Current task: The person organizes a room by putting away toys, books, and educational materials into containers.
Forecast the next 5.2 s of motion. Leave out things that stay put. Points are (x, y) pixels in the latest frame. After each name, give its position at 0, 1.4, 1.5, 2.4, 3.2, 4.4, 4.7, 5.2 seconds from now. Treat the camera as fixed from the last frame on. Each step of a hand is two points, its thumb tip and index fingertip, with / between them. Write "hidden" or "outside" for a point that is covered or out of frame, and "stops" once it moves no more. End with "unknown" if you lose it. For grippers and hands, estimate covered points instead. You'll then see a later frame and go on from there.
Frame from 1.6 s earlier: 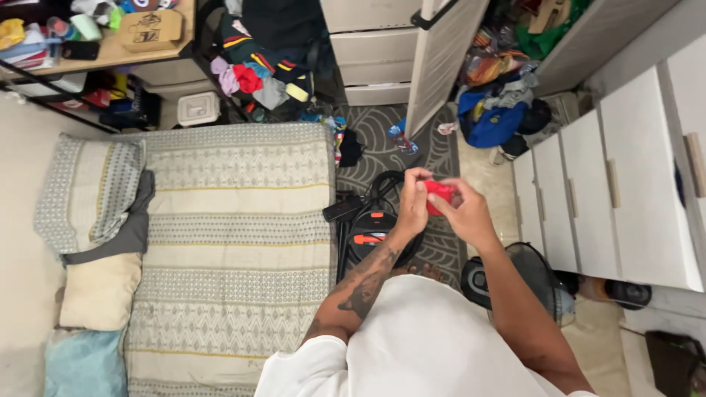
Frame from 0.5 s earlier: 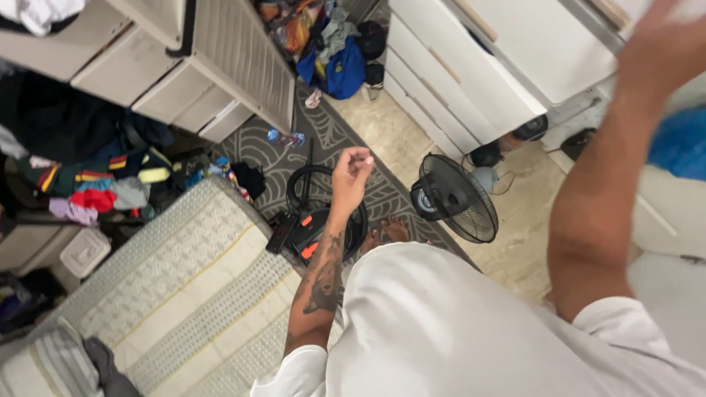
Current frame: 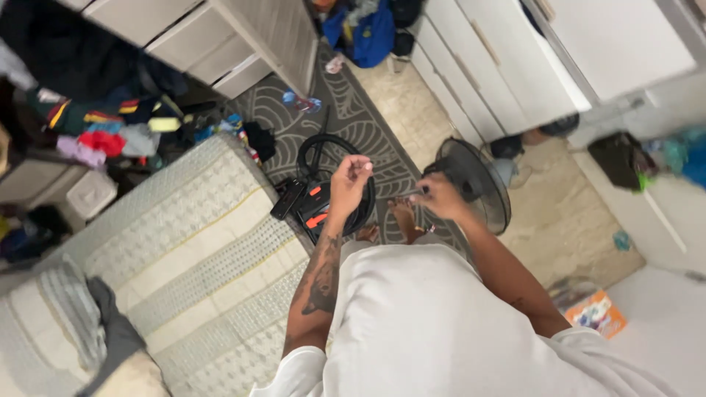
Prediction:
small purple bunny toy: hidden hidden (430, 228) (430, 228) (426, 239) (525, 309) (575, 332) (634, 312)
round red and yellow toy: hidden (486, 304) (486, 304) (486, 304) (488, 294) (538, 345) (589, 365) (644, 335)
left hand: (370, 168)/(368, 162) (490, 332)/(489, 325) (483, 324)/(482, 318) (440, 243)/(444, 229) (430, 244)/(434, 239) (534, 313)/(536, 322) (586, 341)/(582, 349) (639, 336)/(638, 333)
right hand: (412, 198)/(419, 184) (482, 378)/(477, 375) (477, 363)/(472, 361) (455, 286)/(454, 287) (483, 289)/(495, 296) (541, 350)/(542, 345) (594, 363)/(605, 373) (622, 351)/(613, 343)

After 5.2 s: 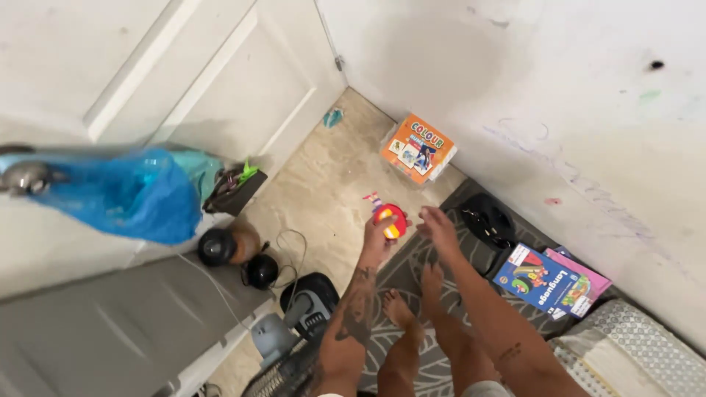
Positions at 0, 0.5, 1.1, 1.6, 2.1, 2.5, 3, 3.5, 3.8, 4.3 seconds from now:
small purple bunny toy: (375, 203) (363, 154) (393, 143) (398, 178) (619, 366) outside outside outside outside outside
round red and yellow toy: (390, 222) (378, 160) (394, 151) (400, 191) outside outside outside outside outside outside
stack with orange colouring book: (419, 148) (419, 148) (429, 161) (441, 213) outside outside outside outside outside outside
clear plastic toy box: (404, 168) (404, 168) hidden hidden (586, 325) hidden hidden hidden outside outside
left hand: (395, 218)/(395, 208) (379, 155)/(376, 156) (396, 150)/(398, 152) (403, 190)/(405, 193) (609, 396)/(604, 394) outside outside outside outside outside
right hand: (426, 212)/(422, 208) (454, 164)/(456, 177) (457, 152)/(456, 151) (484, 213)/(479, 209) outside outside outside outside outside outside

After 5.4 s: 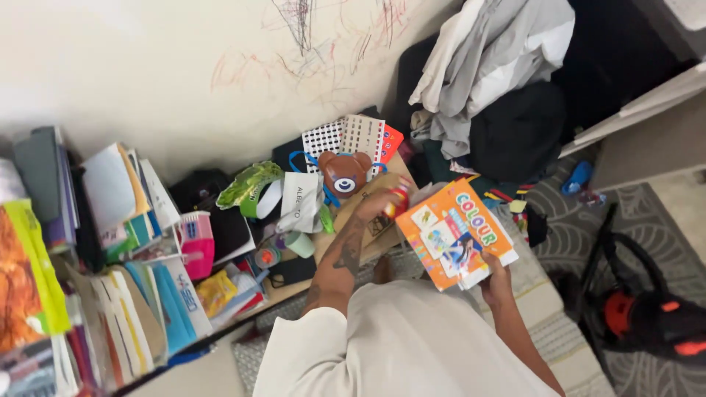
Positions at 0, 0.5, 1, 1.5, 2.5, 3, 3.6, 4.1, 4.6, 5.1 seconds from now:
small purple bunny toy: (402, 189) (348, 227) (333, 234) (351, 195) (356, 200) (337, 206) (263, 277) (291, 266) (341, 207) (387, 190)
round red and yellow toy: (396, 203) (383, 207) (369, 212) (353, 218) (364, 224) (346, 231) (281, 284) (307, 277) (352, 223) (387, 207)
stack with orange colouring book: (455, 234) (375, 187) (336, 185) (336, 178) (318, 201) (282, 227) (262, 255) (274, 232) (266, 207) (266, 207)
clear plastic toy box: hidden (383, 224) hidden hidden hidden hidden (380, 199) stops
left hand: (398, 200)/(400, 204) (351, 235)/(344, 238) (338, 243)/(331, 246) (355, 214)/(356, 206) (366, 222)/(368, 214) (348, 228)/(351, 218) (281, 279)/(274, 271) (306, 273)/(302, 262) (355, 220)/(353, 213) (396, 209)/(386, 203)
right hand: (484, 255)/(486, 243) (441, 231)/(442, 224) (412, 212)/(413, 212) (404, 191)/(421, 186) (406, 195)/(407, 178) (387, 201)/(387, 192) (325, 236)/(325, 227) (329, 244)/(335, 237) (419, 175)/(425, 185) (408, 194)/(419, 184)

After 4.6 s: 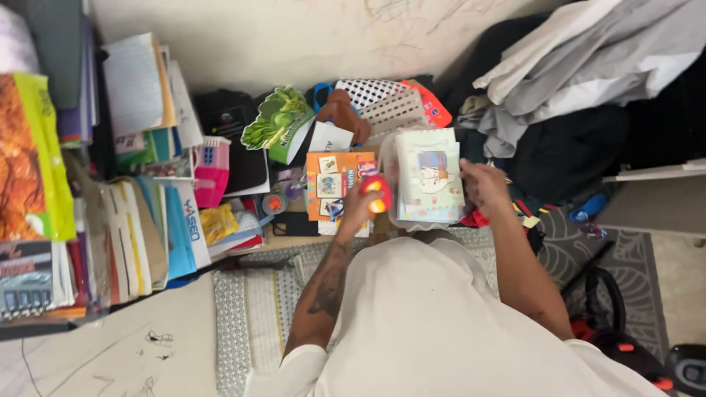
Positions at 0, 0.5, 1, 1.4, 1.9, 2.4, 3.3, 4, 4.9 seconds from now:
small purple bunny toy: (370, 174) (425, 171) (296, 155) (274, 207) (315, 193) (349, 183) (367, 138) (418, 151) (404, 147)
round red and yellow toy: (376, 194) (418, 190) (313, 174) (301, 212) (332, 205) (356, 201) (368, 161) (429, 173) (431, 173)
stack with pale green cartoon notebook: (428, 174) (436, 173) (417, 175) (336, 187) stops
clear plastic lid with handle: hidden hidden hidden (420, 179) (420, 179) (425, 179) (453, 217) (467, 223) (465, 217)
left hand: (380, 192)/(379, 183) (428, 195)/(418, 184) (315, 172)/(309, 158) (299, 207)/(295, 202) (332, 199)/(330, 195) (362, 198)/(358, 186) (375, 155)/(372, 147) (435, 165)/(409, 152) (397, 153)/(401, 154)
right hand: (462, 166)/(463, 177) (442, 181)/(454, 173) (428, 181)/(429, 158) (342, 183)/(345, 180) (413, 124)/(419, 113) (420, 120)/(425, 122) (484, 213)/(486, 195) (508, 226)/(519, 220) (513, 212)/(518, 204)

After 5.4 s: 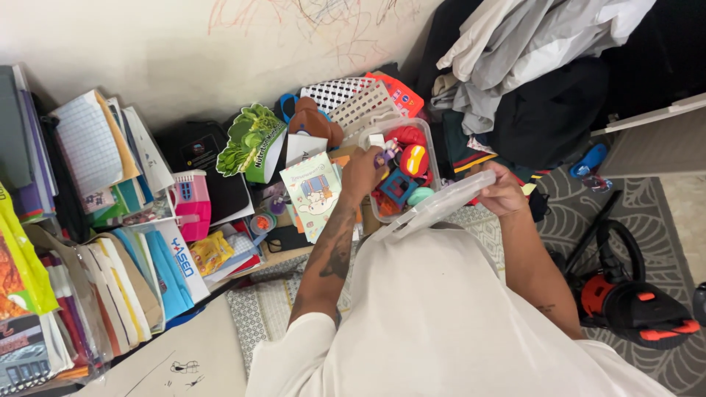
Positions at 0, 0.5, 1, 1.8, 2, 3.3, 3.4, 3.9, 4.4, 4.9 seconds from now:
clear plastic lid with handle: (439, 205) (439, 206) (439, 203) (401, 176) (396, 177) (400, 161) (400, 162) (397, 165) stops
left hand: (389, 169)/(379, 152) (377, 149)/(376, 146) (382, 170)/(387, 150) (367, 164)/(354, 161) (381, 154)/(356, 146) (373, 145)/(357, 150) (386, 148)/(354, 148) (384, 149)/(353, 142) (387, 150)/(357, 145) (384, 151)/(356, 149)
right hand: (484, 192)/(488, 182) (483, 193)/(484, 182) (482, 190)/(485, 179) (412, 130)/(421, 116) (411, 132)/(420, 117) (381, 127)/(393, 95) (380, 130)/(394, 107) (380, 136)/(385, 115) (405, 231)/(397, 205) (399, 229)/(395, 201)

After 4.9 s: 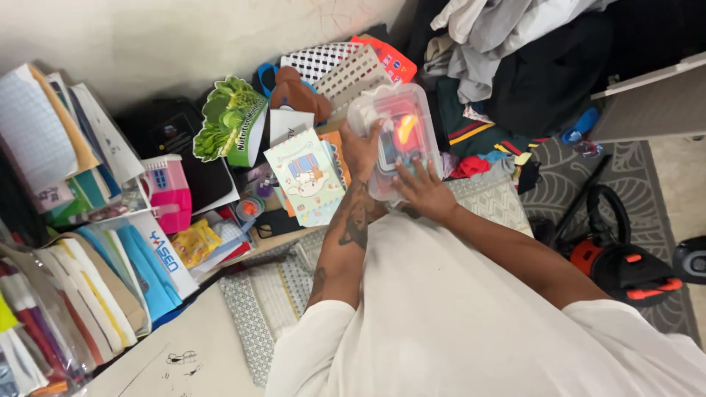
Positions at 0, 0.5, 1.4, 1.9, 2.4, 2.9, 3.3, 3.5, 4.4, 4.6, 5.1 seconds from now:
clear plastic toy box: (396, 144) (396, 144) (443, 185) (594, 344) outside outside outside outside outside outside outside
clear plastic lid with handle: (396, 140) (397, 139) (446, 184) (603, 348) outside outside outside outside outside outside outside
left hand: (381, 123)/(349, 122) (377, 121)/(349, 125) (423, 144)/(414, 142) (593, 328)/(596, 321) outside outside outside outside outside outside outside
right hand: (400, 206)/(395, 177) (404, 193)/(417, 173) (470, 222)/(481, 220) (598, 377)/(607, 374) outside outside outside outside outside outside outside

